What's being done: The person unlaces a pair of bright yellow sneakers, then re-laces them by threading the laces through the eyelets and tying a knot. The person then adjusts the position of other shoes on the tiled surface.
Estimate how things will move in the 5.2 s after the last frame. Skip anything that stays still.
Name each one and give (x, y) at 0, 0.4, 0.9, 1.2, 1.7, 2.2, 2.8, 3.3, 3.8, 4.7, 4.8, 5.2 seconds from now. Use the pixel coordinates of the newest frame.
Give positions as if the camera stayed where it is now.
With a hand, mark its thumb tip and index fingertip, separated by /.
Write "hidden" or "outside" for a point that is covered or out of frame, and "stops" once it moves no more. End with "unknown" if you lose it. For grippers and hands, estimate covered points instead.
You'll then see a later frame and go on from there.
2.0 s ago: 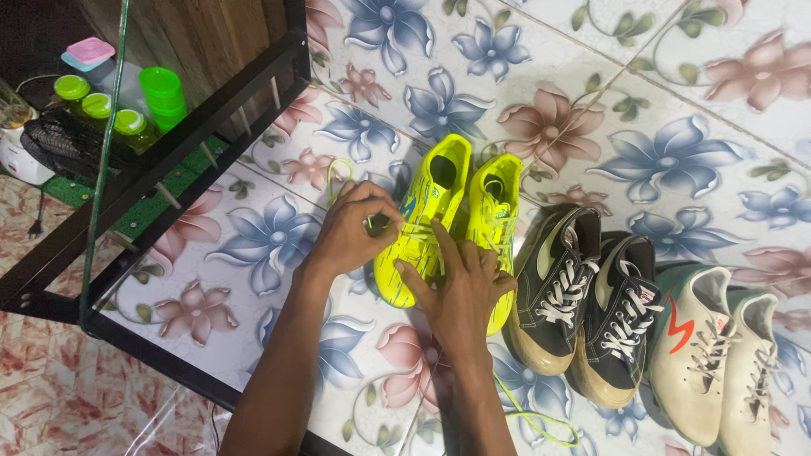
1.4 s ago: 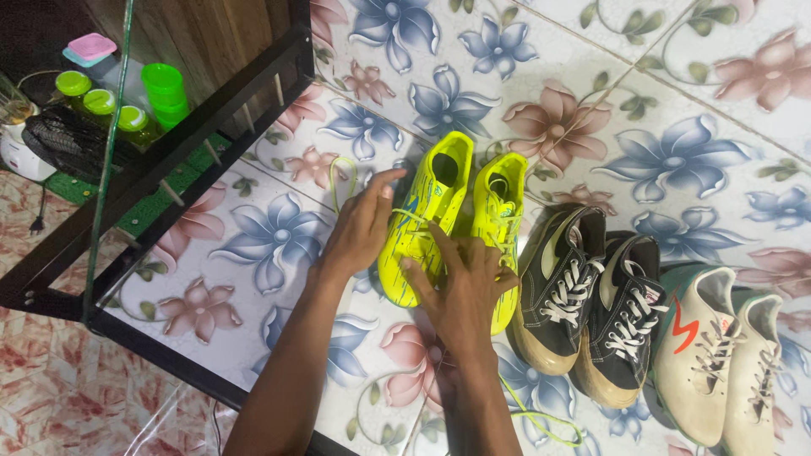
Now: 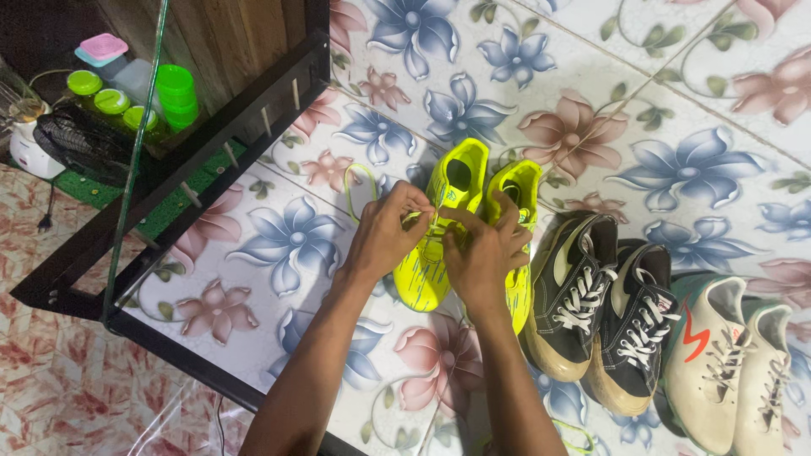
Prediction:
neon yellow shoelace: (431, 222) (432, 222) (439, 220) (439, 224) (434, 236) (431, 226) (435, 230) (436, 227) (432, 228) (444, 235) (444, 234) (446, 225)
left hand: (429, 214)/(421, 201) (428, 211)/(424, 185) (436, 221)/(438, 201) (435, 211)/(434, 203) (430, 215)/(426, 211) (435, 222)/(434, 212) (437, 222)/(437, 213) (444, 230)/(439, 216) (441, 231)/(438, 218) (440, 220)/(437, 216) (439, 220)/(436, 217) (440, 234)/(438, 223)
right hand: (448, 238)/(444, 213) (447, 227)/(448, 211) (454, 210)/(454, 200) (461, 209)/(465, 178) (462, 192)/(465, 197) (460, 201)/(461, 200) (455, 203)/(458, 195) (456, 200)/(456, 198) (463, 222)/(466, 184) (461, 217)/(461, 192) (464, 227)/(464, 194) (454, 224)/(470, 199)

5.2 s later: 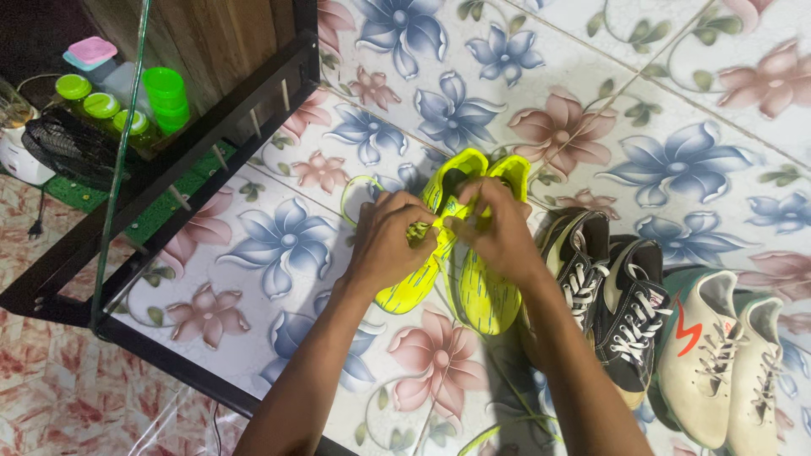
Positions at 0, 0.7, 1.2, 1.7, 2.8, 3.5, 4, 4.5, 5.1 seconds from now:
neon yellow shoelace: (438, 227) (470, 228) (557, 287) (568, 293) (452, 233) (445, 234) (458, 238) (448, 227) (439, 236)
left hand: (433, 235)/(430, 225) (434, 235)/(432, 218) (422, 232)/(431, 215) (434, 249)/(435, 191) (435, 234)/(451, 212) (437, 231)/(435, 190) (466, 260)/(435, 196) (465, 253)/(435, 189) (419, 209)/(420, 196)
right hand: (446, 226)/(462, 200) (522, 237)/(523, 236) outside outside (468, 223)/(472, 205) (456, 225)/(470, 210) (579, 90)/(570, 99) (760, 154)/(768, 140) (452, 204)/(449, 196)

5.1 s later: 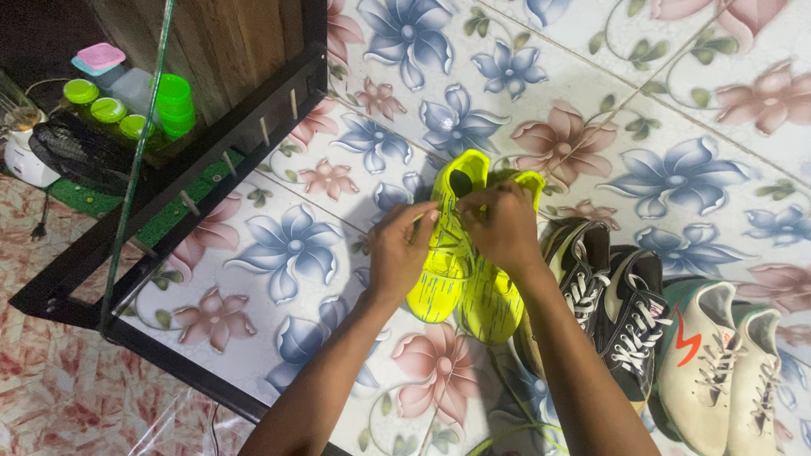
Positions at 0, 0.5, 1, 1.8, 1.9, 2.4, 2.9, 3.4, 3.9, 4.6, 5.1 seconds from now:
neon yellow sneaker: (447, 237) (448, 234) (441, 238) (452, 233) (456, 232) (465, 231) (468, 233) (450, 237) (443, 242) (439, 260) (437, 262)
neon yellow shoelace: (450, 241) (446, 236) (440, 233) (470, 200) (481, 190) (552, 171) (495, 214) (460, 230) (452, 233) (441, 255) (441, 252)
left hand: (431, 215)/(432, 202) (435, 211)/(436, 200) (433, 201)/(435, 193) (456, 267)/(451, 187) (462, 270)/(448, 192) (466, 297)/(444, 200) (473, 291)/(445, 203) (450, 222)/(437, 182) (450, 224)/(447, 192) (433, 222)/(422, 207) (427, 216)/(428, 203)
right hand: (463, 210)/(459, 202) (457, 211)/(457, 196) (446, 213)/(450, 199) (515, 169)/(517, 167) (542, 168)/(544, 162) outside/(805, 122) (564, 125)/(569, 127) (471, 217)/(468, 202) (459, 191)/(465, 178) (453, 235)/(453, 214) (445, 228)/(444, 217)

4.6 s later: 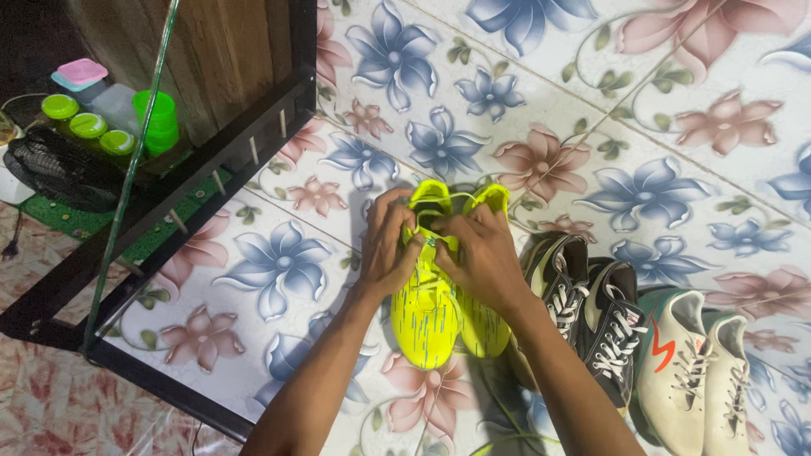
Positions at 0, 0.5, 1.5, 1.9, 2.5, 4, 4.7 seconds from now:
neon yellow shoelace: (427, 269) (427, 265) (434, 274) (433, 267) (433, 277) (435, 283) (439, 273)
left hand: (419, 236)/(409, 222) (414, 231)/(415, 219) (433, 239)/(429, 231) (424, 232)/(424, 219) (410, 230)/(410, 206) (429, 235)/(440, 232) (432, 249)/(437, 212)
right hand: (439, 250)/(438, 229) (431, 242)/(430, 232) (439, 218)/(443, 227) (441, 248)/(442, 240) (428, 228)/(428, 224) (448, 252)/(451, 250) (461, 234)/(456, 218)

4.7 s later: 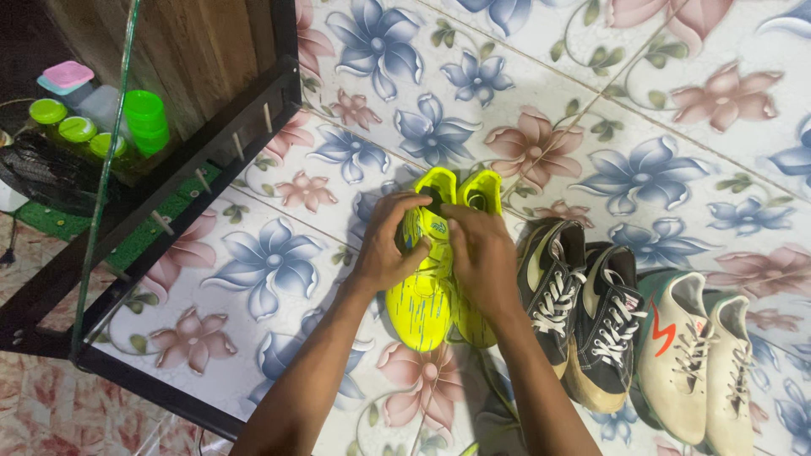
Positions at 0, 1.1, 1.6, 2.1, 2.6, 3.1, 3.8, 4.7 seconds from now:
neon yellow shoelace: (431, 263) (482, 364) (425, 254) (415, 254) (419, 254) (420, 255) stops
left hand: (424, 240)/(426, 201) (412, 230)/(418, 205) (409, 221)/(409, 230) (413, 223)/(417, 222) (410, 259)/(413, 249) (411, 256)/(412, 249) (415, 258)/(412, 250) (412, 244)/(411, 226)
right hand: (451, 223)/(445, 207) (450, 431)/(452, 417) (442, 247)/(440, 244) (440, 261)/(437, 252) (430, 273)/(433, 257) (430, 269)/(430, 256) (427, 270)/(431, 254) (462, 251)/(462, 256)

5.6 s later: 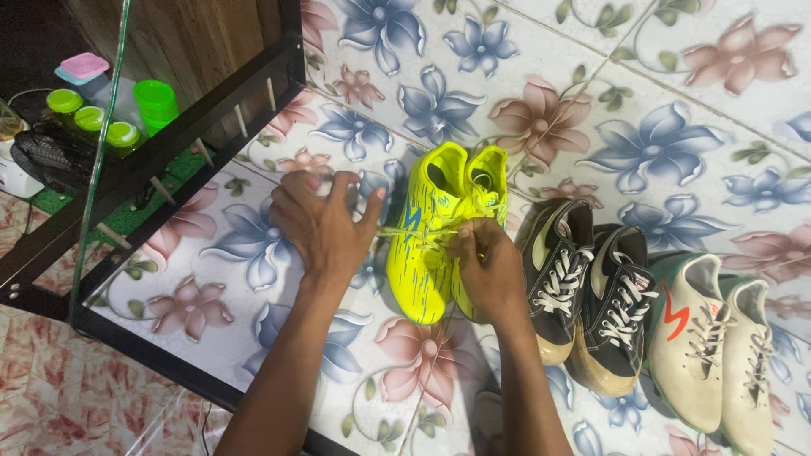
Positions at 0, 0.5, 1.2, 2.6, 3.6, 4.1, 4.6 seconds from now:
neon yellow shoelace: (418, 234) (443, 231) (443, 239) (467, 240) (462, 239) (464, 240) (453, 237)
left hand: (382, 192)/(355, 180) (426, 259)/(435, 210) (428, 261)/(433, 211) (420, 257)/(426, 205) (420, 254)/(408, 212) (419, 248)/(406, 208) (434, 236)/(436, 224)
right hand: (465, 230)/(462, 235) (483, 224)/(475, 227) (475, 248)/(484, 233) (561, 252)/(566, 238) (539, 249)/(533, 261) (543, 252)/(541, 267) (481, 229)/(479, 220)

